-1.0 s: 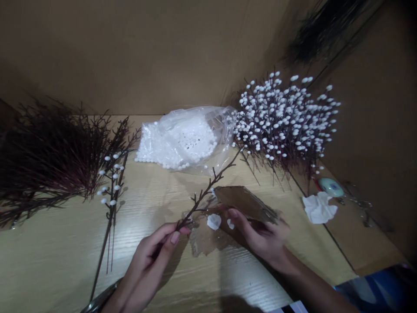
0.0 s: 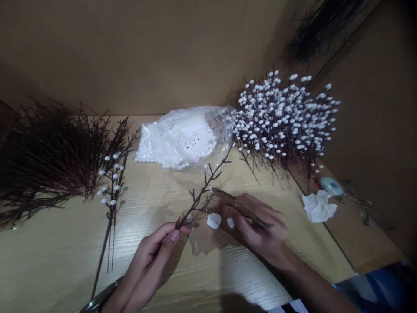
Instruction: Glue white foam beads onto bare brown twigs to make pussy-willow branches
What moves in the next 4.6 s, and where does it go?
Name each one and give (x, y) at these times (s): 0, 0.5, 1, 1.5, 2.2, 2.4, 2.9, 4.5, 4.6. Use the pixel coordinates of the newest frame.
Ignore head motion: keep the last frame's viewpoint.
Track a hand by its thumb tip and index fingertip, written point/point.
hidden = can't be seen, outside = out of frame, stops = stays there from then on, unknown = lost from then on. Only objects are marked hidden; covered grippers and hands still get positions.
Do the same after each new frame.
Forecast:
bare brown twig: (198, 200) (198, 200) (199, 201) (198, 200) (201, 221) (202, 221) (202, 222) stops
cardboard glue applicator piece: (242, 208) (243, 211) (246, 215) (243, 213) (274, 198) (273, 196) (266, 192) hidden (268, 193)
left hand: (179, 230)/(188, 233) (179, 232)/(189, 235) (179, 232)/(189, 237) (179, 230)/(189, 237) (185, 239)/(195, 241) stops
right hand: (230, 215)/(227, 204) (230, 217)/(230, 202) (232, 221)/(233, 203) (232, 219)/(231, 200) (252, 208)/(253, 217) (254, 206)/(257, 221) (250, 205)/(255, 221) unknown

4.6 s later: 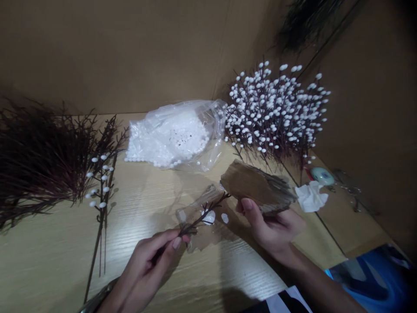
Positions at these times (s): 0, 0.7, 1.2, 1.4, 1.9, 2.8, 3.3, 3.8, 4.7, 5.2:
bare brown twig: (197, 222) (189, 195) (191, 195) (193, 198) (194, 199) (194, 198) (194, 197) (196, 198) stops
cardboard glue applicator piece: (258, 187) (262, 186) (249, 171) (248, 173) (250, 171) (248, 172) (251, 171) (251, 175) (247, 181) (246, 180)
left hand: (179, 239)/(189, 239) (171, 231)/(179, 235) (173, 231)/(178, 236) (175, 232)/(179, 238) (172, 234)/(180, 238) (173, 232)/(181, 234) (172, 230)/(179, 235) (175, 231)/(179, 234) (178, 232)/(183, 224) (177, 230)/(182, 222)
right hand: (240, 202)/(242, 215) (243, 191)/(237, 197) (238, 185)/(242, 209) (237, 186)/(245, 212) (239, 186)/(248, 209) (236, 188)/(244, 212) (239, 185)/(249, 211) (235, 188)/(241, 212) (231, 191)/(235, 210) (230, 191)/(235, 209)

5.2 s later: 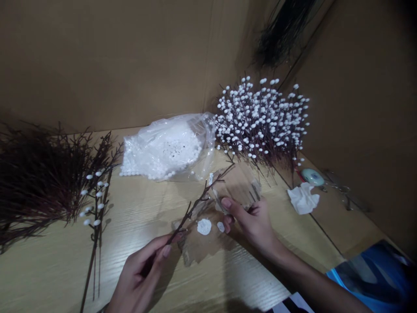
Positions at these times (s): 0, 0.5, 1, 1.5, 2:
bare brown twig: (193, 210) (191, 209) (187, 208) (185, 207) (175, 205)
cardboard glue applicator piece: (236, 188) (236, 187) (238, 186) (237, 189) (238, 204)
left hand: (172, 243)/(179, 234) (172, 243)/(178, 235) (170, 243)/(176, 238) (171, 241)/(176, 241) (165, 238)/(175, 245)
right hand: (221, 200)/(228, 218) (220, 200)/(227, 221) (222, 197)/(229, 221) (222, 204)/(223, 215) (232, 218)/(231, 221)

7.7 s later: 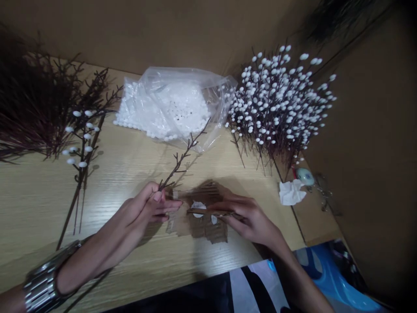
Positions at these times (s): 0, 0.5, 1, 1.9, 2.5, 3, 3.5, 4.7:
bare brown twig: (175, 170) (172, 169) (169, 168) (176, 171) (180, 172) (177, 168) (185, 177) (185, 175)
cardboard glue applicator piece: (211, 212) (210, 209) (230, 189) (253, 188) (266, 177) (265, 176) (251, 183) (261, 184)
right hand: (222, 215)/(208, 210) (221, 216)/(210, 208) (228, 203)/(227, 211) (218, 188)/(216, 192) (234, 177)/(229, 191) (235, 177)/(231, 191) (228, 181)/(228, 182) (234, 181)/(240, 176)

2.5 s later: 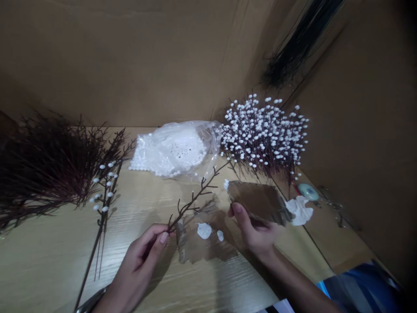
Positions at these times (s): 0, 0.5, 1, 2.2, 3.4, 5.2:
cardboard glue applicator piece: (258, 201) (258, 200) (248, 208) (256, 208) (261, 203) (275, 202)
left hand: (170, 234)/(173, 239) (168, 232)/(173, 241) (171, 235)/(166, 258) (170, 233)/(169, 254) (170, 236)/(167, 259) (171, 236)/(170, 256)
right hand: (232, 204)/(231, 218) (233, 204)/(233, 217) (228, 209)/(228, 210) (234, 208)/(236, 204) (237, 205)/(236, 200) (243, 203)/(246, 201)

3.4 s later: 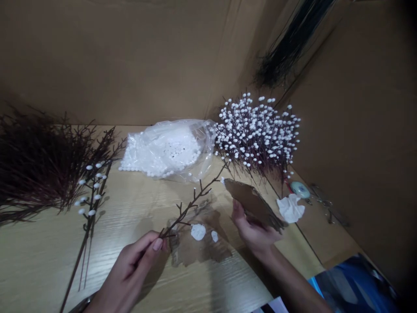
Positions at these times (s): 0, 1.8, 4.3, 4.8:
cardboard glue applicator piece: (254, 203) (268, 202) (257, 210) (257, 211)
left hand: (161, 239)/(158, 264) (163, 239)/(162, 260) (165, 241)/(170, 250) (166, 240)/(169, 252)
right hand: (230, 205)/(230, 201) (237, 203)/(240, 201) (238, 211)/(243, 195) (245, 209)/(245, 197)

